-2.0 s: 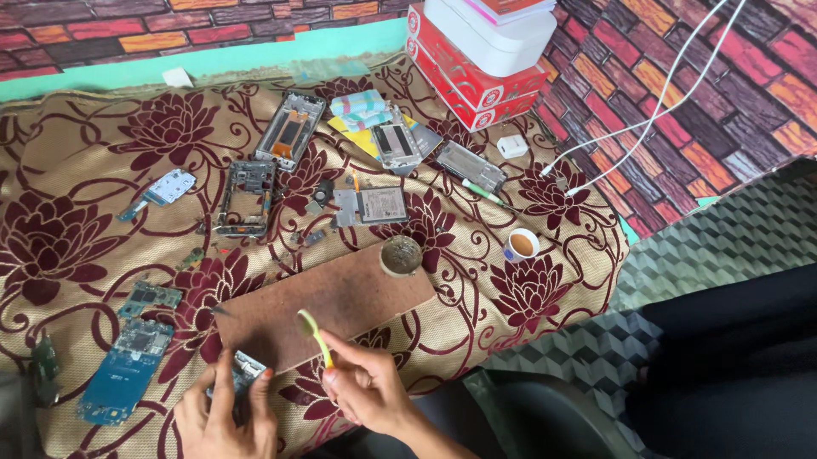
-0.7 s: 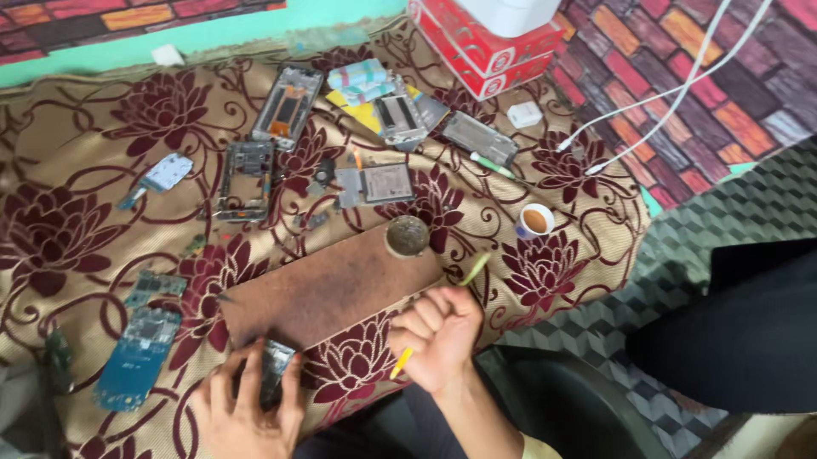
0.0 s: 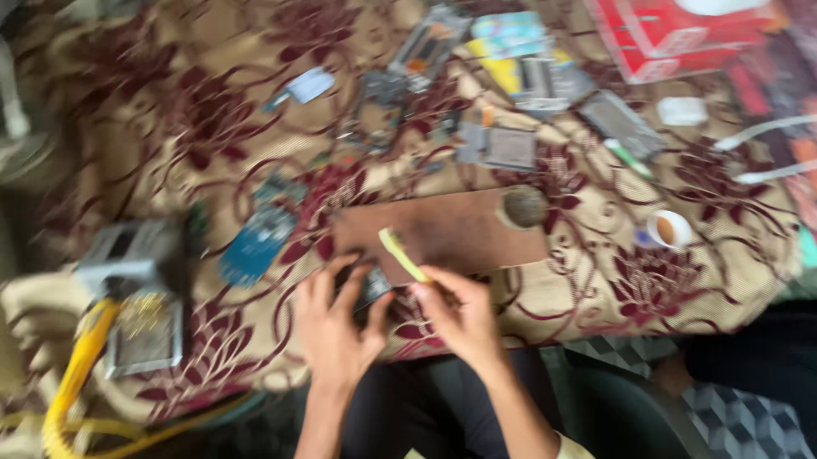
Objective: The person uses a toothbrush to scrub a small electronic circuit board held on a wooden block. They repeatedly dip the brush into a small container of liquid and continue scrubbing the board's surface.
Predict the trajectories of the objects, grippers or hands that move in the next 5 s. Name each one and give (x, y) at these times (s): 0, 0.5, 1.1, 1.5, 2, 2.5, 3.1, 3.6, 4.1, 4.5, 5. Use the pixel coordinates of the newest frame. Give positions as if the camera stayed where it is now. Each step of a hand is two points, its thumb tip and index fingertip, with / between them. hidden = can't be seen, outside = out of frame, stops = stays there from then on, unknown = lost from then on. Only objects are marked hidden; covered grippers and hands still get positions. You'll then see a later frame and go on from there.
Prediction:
yellow-green toothbrush: (415, 270) (408, 291) (407, 296) (410, 298) (469, 398) (517, 384) (411, 264) (399, 285) (400, 286) (405, 281) (396, 282)
small circuit board: (370, 288) (368, 292) (369, 291) (370, 290) (376, 288) (374, 285) (363, 283) (360, 286) (364, 282) (367, 280) (343, 338)
left hand: (386, 298)/(365, 268) (392, 296)/(370, 268) (392, 292)/(370, 265) (389, 294)/(368, 266) (394, 291)/(374, 266) (394, 291)/(372, 265) (386, 290)/(357, 255) (386, 291)/(354, 259) (386, 282)/(361, 253) (380, 285)/(361, 259) (350, 448)/(156, 391)
right hand: (421, 291)/(417, 272) (421, 316)/(418, 294) (436, 342)/(416, 307) (432, 341)/(412, 308) outside/(505, 452) (518, 435)/(504, 439) (424, 281)/(411, 269) (417, 310)/(407, 292) (416, 317)/(410, 299) (415, 307)/(411, 300) (407, 308)/(405, 289)

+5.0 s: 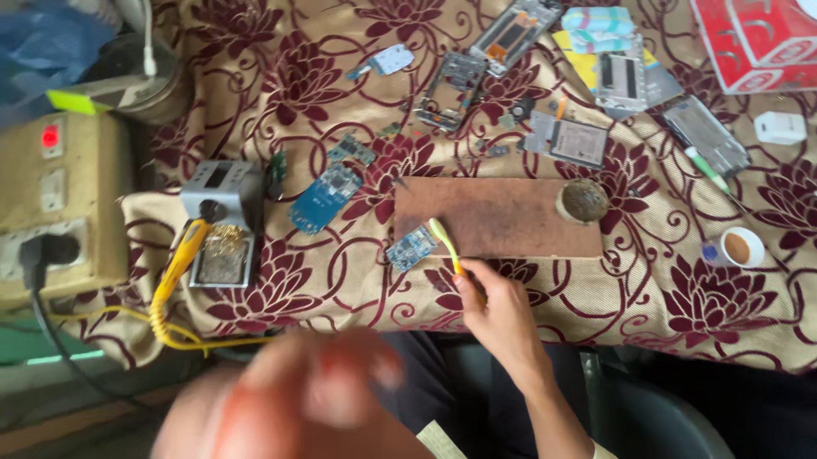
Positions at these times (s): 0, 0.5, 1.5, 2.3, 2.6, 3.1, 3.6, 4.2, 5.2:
yellow-green toothbrush: (454, 255) (452, 254) (447, 258) (453, 257) (458, 252) (496, 244) (476, 253) (473, 255) (485, 255)
small circuit board: (411, 247) (411, 247) (412, 249) (424, 251) (429, 252) (412, 253) (433, 275) (431, 285) (427, 281)
left hand: (400, 329)/(270, 257) (427, 327)/(294, 243) (434, 255)/(406, 231) (441, 255)/(419, 233) (446, 257)/(422, 234) (433, 260)/(414, 237) (439, 272)/(436, 259) (443, 281)/(440, 270) (440, 286)/(438, 274)
right hand: (460, 280)/(462, 264) (457, 278)/(457, 266) (454, 282)/(455, 274) (465, 294)/(460, 272) (478, 292)/(475, 294) (467, 267)/(468, 257) (457, 281)/(456, 282) (457, 277)/(455, 274) (462, 282)/(459, 275)

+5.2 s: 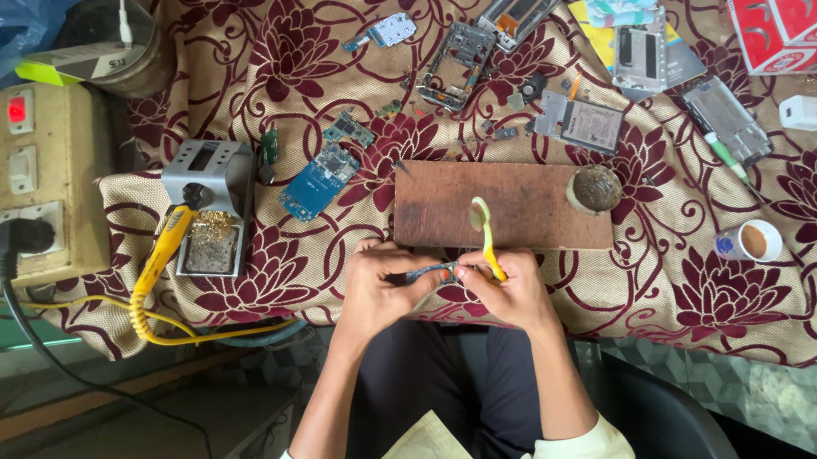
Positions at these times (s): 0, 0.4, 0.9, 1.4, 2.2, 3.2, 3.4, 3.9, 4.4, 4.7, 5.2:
yellow-green toothbrush: (488, 244) (495, 247) (481, 278) (486, 269) (483, 263) (472, 272) (488, 270) (488, 272) (485, 269) stops
right hand: (463, 272)/(460, 264) (463, 270)/(460, 259) (503, 289)/(496, 265) (514, 277)/(501, 257) (504, 265)/(493, 248) (498, 271)/(487, 259) (503, 269)/(493, 255) (508, 273)/(496, 261) (509, 271)/(499, 257) stops

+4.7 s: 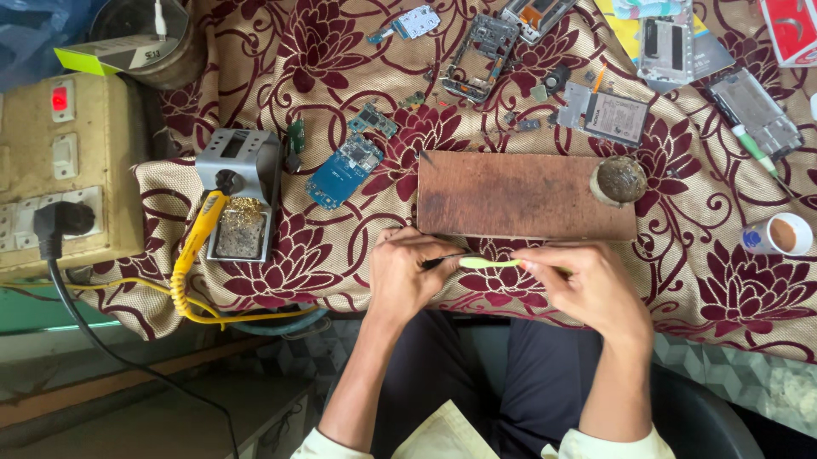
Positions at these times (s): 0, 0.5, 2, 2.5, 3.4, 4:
yellow-green toothbrush: (504, 264) (504, 261) (545, 229) (542, 222) (545, 202) (487, 222)
small circuit board: (444, 259) (443, 259) (442, 233) (438, 248) (447, 208) (462, 208)
left hand: (459, 261)/(458, 251) (459, 263)/(458, 249) (447, 232)/(414, 201) (445, 275)/(422, 203) (444, 235)/(430, 199) (460, 229)/(450, 214)
right hand: (526, 265)/(515, 250) (528, 262)/(516, 249) (547, 253)/(549, 239) (546, 244)/(544, 228) (547, 237)/(531, 213) (509, 252)/(502, 230)

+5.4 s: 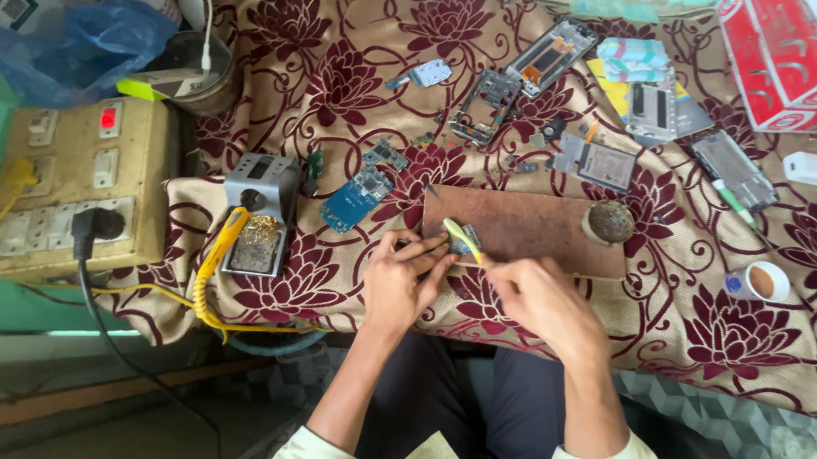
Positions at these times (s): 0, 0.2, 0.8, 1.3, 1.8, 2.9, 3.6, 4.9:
yellow-green toothbrush: (475, 251) (478, 246) (465, 256) (465, 266) (470, 278) (469, 275) (464, 275) (465, 269)
right hand: (501, 283)/(488, 274) (515, 278)/(506, 284) (474, 285)/(478, 295) (487, 319)/(480, 278) (483, 325)/(483, 291) (472, 321)/(482, 304) (471, 318)/(466, 279) (472, 328)/(468, 288)

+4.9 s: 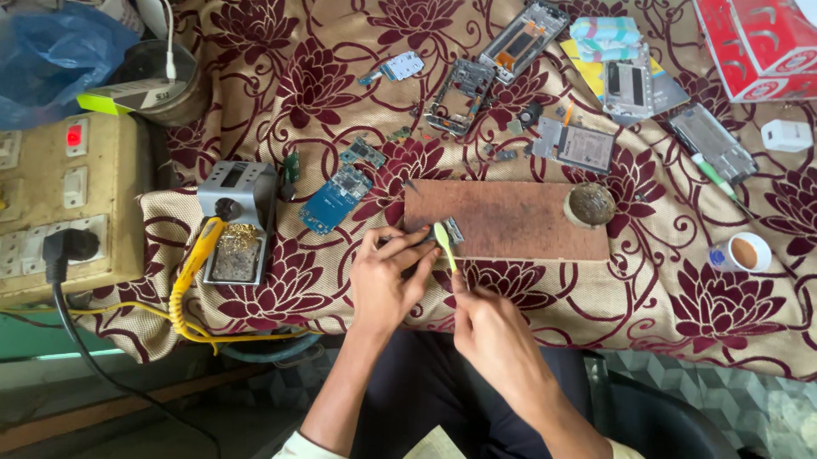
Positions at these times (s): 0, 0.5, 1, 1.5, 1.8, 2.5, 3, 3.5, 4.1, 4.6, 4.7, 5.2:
yellow-green toothbrush: (452, 260) (469, 260) (454, 269) (470, 265) (461, 258) (469, 258) (455, 253) (456, 255) (462, 248) (463, 261) (468, 261) (470, 264)
right hand: (463, 318)/(456, 279) (472, 308)/(467, 283) (461, 310)/(452, 280) (495, 304)/(481, 282) (485, 298)/(473, 293) (493, 293)/(476, 273) (485, 290)/(475, 281) (484, 293)/(474, 287) (496, 294)/(474, 273) (493, 305)/(482, 297) (492, 300)/(477, 278) (498, 297)/(483, 281)

